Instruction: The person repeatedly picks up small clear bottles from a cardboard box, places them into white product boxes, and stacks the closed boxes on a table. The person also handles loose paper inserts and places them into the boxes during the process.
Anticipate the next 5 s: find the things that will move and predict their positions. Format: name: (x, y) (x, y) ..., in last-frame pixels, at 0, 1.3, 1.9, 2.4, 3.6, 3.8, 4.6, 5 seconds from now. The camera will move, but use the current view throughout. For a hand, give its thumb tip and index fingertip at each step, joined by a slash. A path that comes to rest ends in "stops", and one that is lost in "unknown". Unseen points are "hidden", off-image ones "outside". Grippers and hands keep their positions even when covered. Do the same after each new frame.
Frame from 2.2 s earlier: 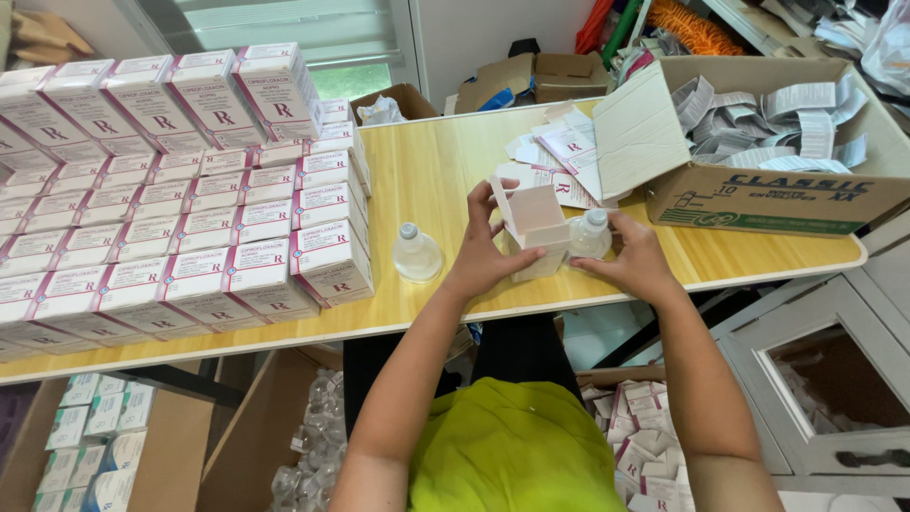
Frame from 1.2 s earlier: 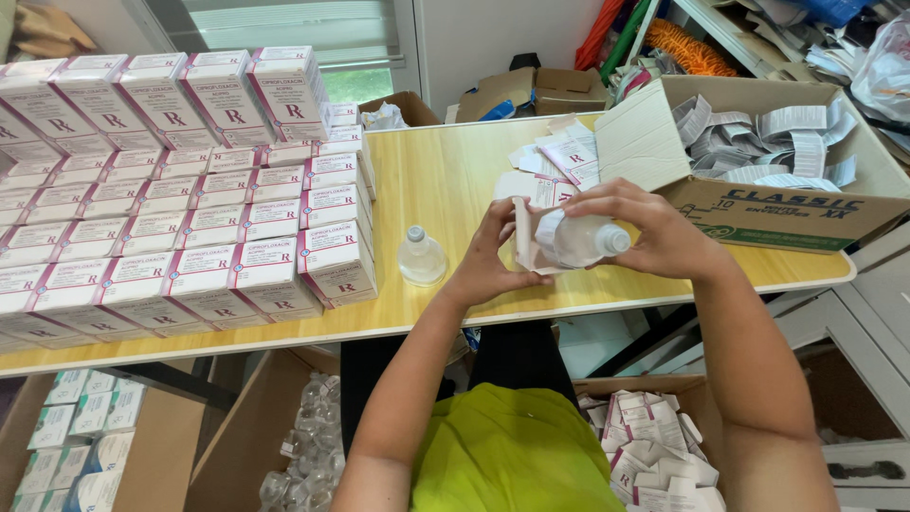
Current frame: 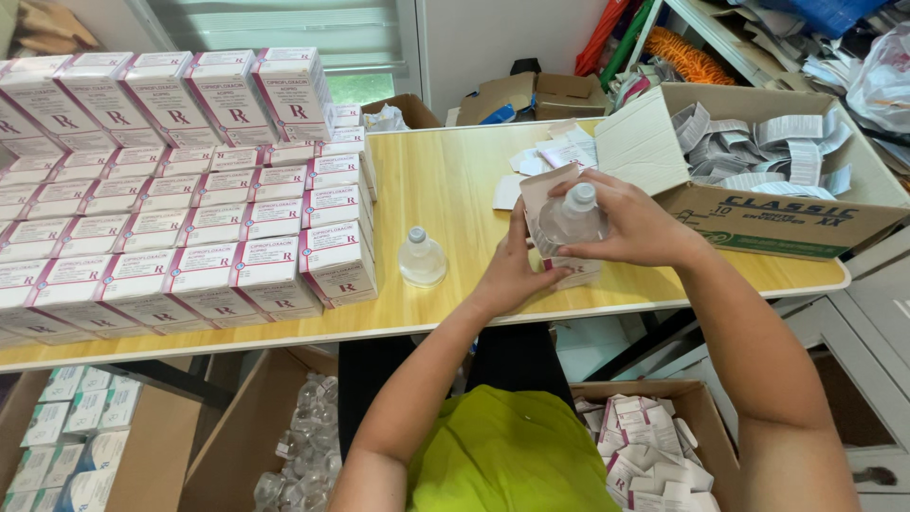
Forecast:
white and pink Rx product box: (560, 239) (567, 255) (569, 252) (574, 260) (557, 234) (558, 235) (552, 239) (551, 231)
small clear bottle: (572, 218) (564, 273) (570, 270) (574, 268) hidden hidden hidden hidden
left hand: (571, 274)/(522, 191) (541, 281)/(541, 211) (544, 291)/(545, 218) (550, 295)/(556, 215) (554, 262)/(547, 216) (552, 261)/(540, 208) (548, 264)/(528, 200) (549, 263)/(533, 202)
right hand: (564, 253)/(556, 197) (595, 282)/(564, 250) (569, 275)/(560, 254) (601, 299)/(566, 289) (600, 181)/(615, 154) (584, 161)/(576, 163) (570, 234)/(568, 225) (563, 234)/(567, 224)

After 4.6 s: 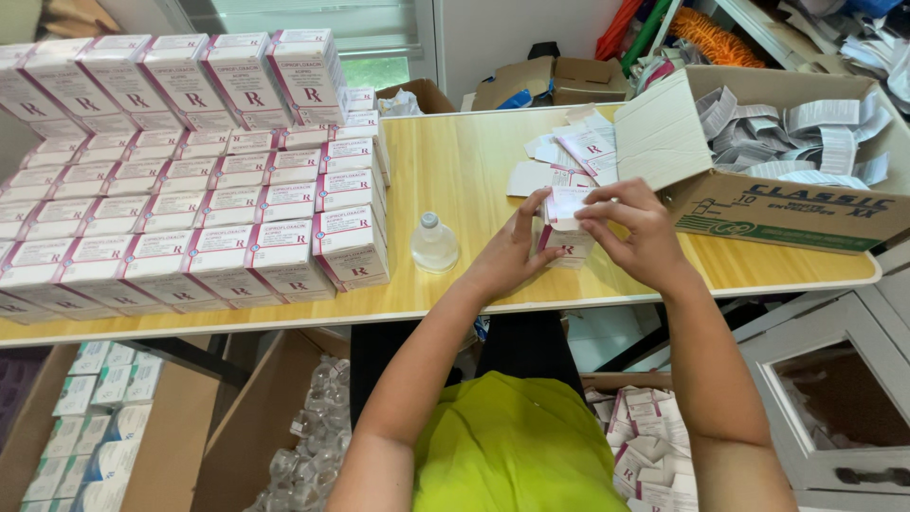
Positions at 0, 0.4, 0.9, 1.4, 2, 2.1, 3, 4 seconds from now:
white and pink Rx product box: (567, 228) (567, 219) (572, 172) (81, 76) (24, 96) (29, 97) (15, 108) (15, 108)
left hand: (562, 254)/(543, 188) (563, 252)/(548, 189) (500, 278)/(469, 221) (75, 226)/(51, 209) (86, 240)/(81, 224) (91, 238)/(85, 224) (160, 212)/(111, 182) (563, 211)/(508, 149)
right hand: (586, 223)/(584, 213) (578, 223)/(583, 213) (587, 191)/(603, 152) (101, 86)/(85, 19) (28, 100)/(25, 56) (32, 100)/(22, 56) (376, 169)/(341, 123) (649, 134)/(652, 135)

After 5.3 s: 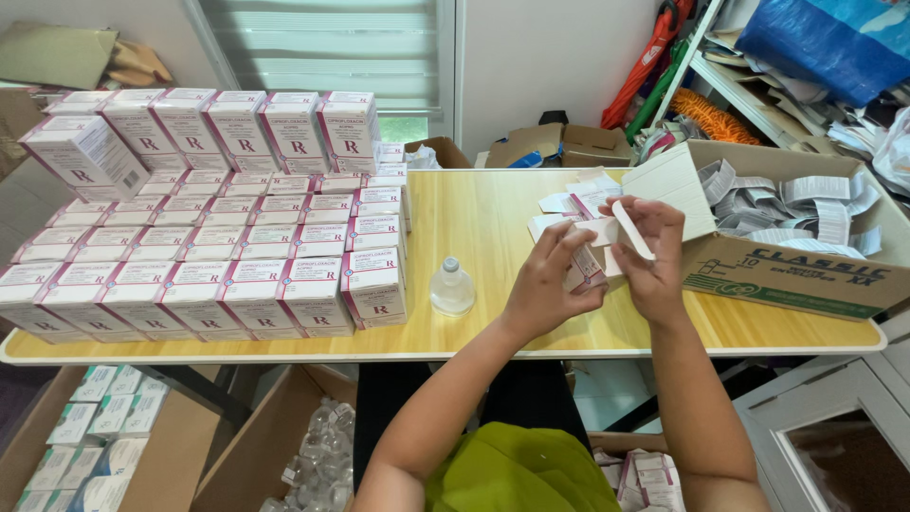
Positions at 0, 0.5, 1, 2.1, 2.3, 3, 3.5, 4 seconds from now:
small clear bottle: (452, 287) (452, 287) (452, 287) (452, 287) (452, 287) (452, 287) (460, 280) (490, 287)
white and pink Rx product box: (597, 253) (600, 257) (593, 262) (549, 230) (549, 235) (538, 232) stops
printed paper insert: hidden hidden hidden hidden hidden (731, 182) (505, 281) (529, 293)
left hand: (602, 290)/(591, 233) (605, 297)/(588, 241) (610, 300)/(570, 224) (549, 265)/(514, 220) (542, 261)/(516, 222) (543, 321)/(504, 284) (490, 299)/(441, 248) (494, 312)/(475, 245)
right hand: (616, 250)/(641, 204) (605, 272)/(604, 242) (582, 311)/(586, 240) (744, 197)/(757, 193) (748, 234)/(756, 230) (742, 161)/(736, 171) (517, 284)/(517, 275) (529, 283)/(522, 275)

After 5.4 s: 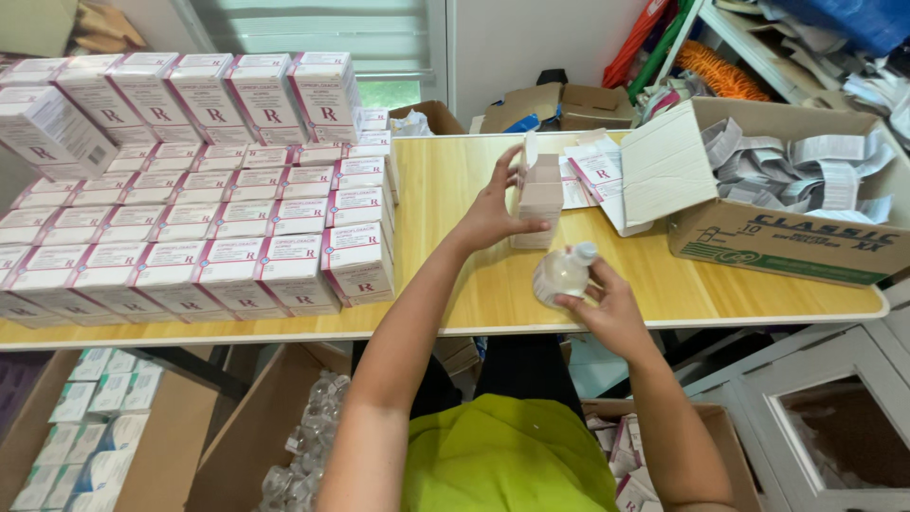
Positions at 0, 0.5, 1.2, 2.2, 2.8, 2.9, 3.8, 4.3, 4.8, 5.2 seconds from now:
small clear bottle: (564, 274) (587, 217) (572, 230) (570, 241) hidden hidden (567, 241) (569, 252) (570, 256) (564, 250)
white and pink Rx product box: (536, 202) (548, 211) (551, 227) (552, 239) (558, 242) (559, 242) (566, 247) stops
printed paper insert: (549, 284) (568, 217) (556, 238) hidden hidden hidden hidden hidden hidden hidden
left hand: (550, 227)/(521, 148) (553, 248)/(528, 170) (548, 261)/(541, 185) (546, 257)/(553, 196) (552, 263)/(561, 205) (555, 264)/(561, 204) (551, 269)/(559, 209) (557, 272)/(560, 228) (560, 277)/(558, 238) (558, 276)/(556, 226)
right hand: (559, 298)/(573, 250) (584, 246)/(590, 196) (582, 260)/(569, 217) (580, 267)/(557, 218) (582, 249)/(568, 233) (573, 245)/(565, 228) (599, 298)/(547, 256) (604, 313)/(571, 270) (592, 303)/(555, 269) (581, 303)/(551, 269)

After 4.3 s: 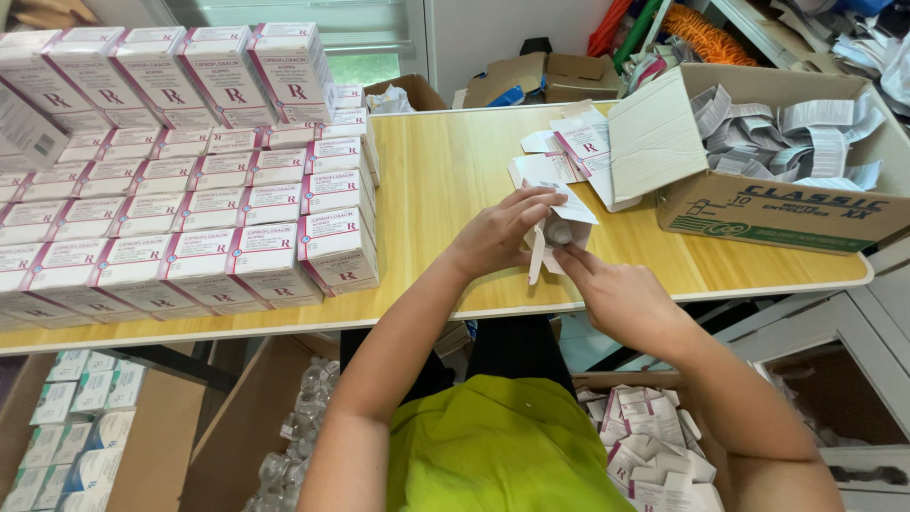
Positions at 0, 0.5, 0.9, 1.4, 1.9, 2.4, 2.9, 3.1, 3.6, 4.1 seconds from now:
right hand: (596, 294)/(561, 251) (584, 284)/(545, 251) (573, 285)/(541, 251) (568, 294)/(539, 247) (564, 251)/(549, 226) (554, 256)/(551, 233) (607, 262)/(580, 242) (609, 260)/(573, 231) (603, 264)/(571, 239) (608, 266)/(566, 252)

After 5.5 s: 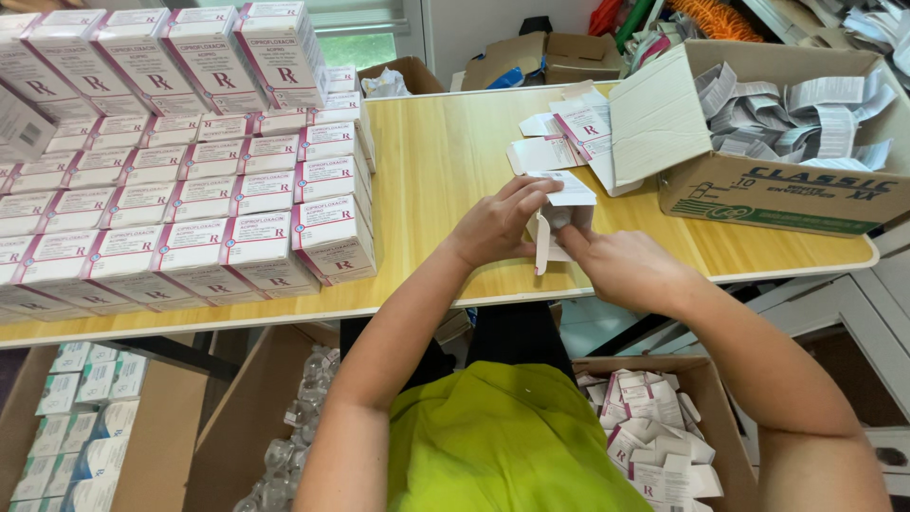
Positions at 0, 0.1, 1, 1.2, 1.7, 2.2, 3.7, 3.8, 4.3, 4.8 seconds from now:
white and pink Rx product box: (562, 215) (562, 214) (549, 213) (550, 212) (539, 194) (533, 197) (541, 176) (528, 174) (124, 66) (63, 80)
left hand: (544, 249)/(548, 195) (545, 246)/(550, 189) (545, 242)/(540, 175) (543, 244)/(545, 176) (519, 192)/(515, 145) (529, 224)/(532, 179) (533, 196)/(522, 140) (516, 206)/(501, 146) (45, 181)/outside (101, 201)/(77, 182)
right hand: (599, 270)/(567, 229) (596, 272)/(563, 222) (568, 271)/(542, 222) (573, 261)/(543, 204) (594, 151)/(592, 136) (556, 183)/(549, 175) (548, 203)/(547, 167) (541, 196)/(536, 161) (154, 83)/(116, 8) (76, 87)/(44, 32)

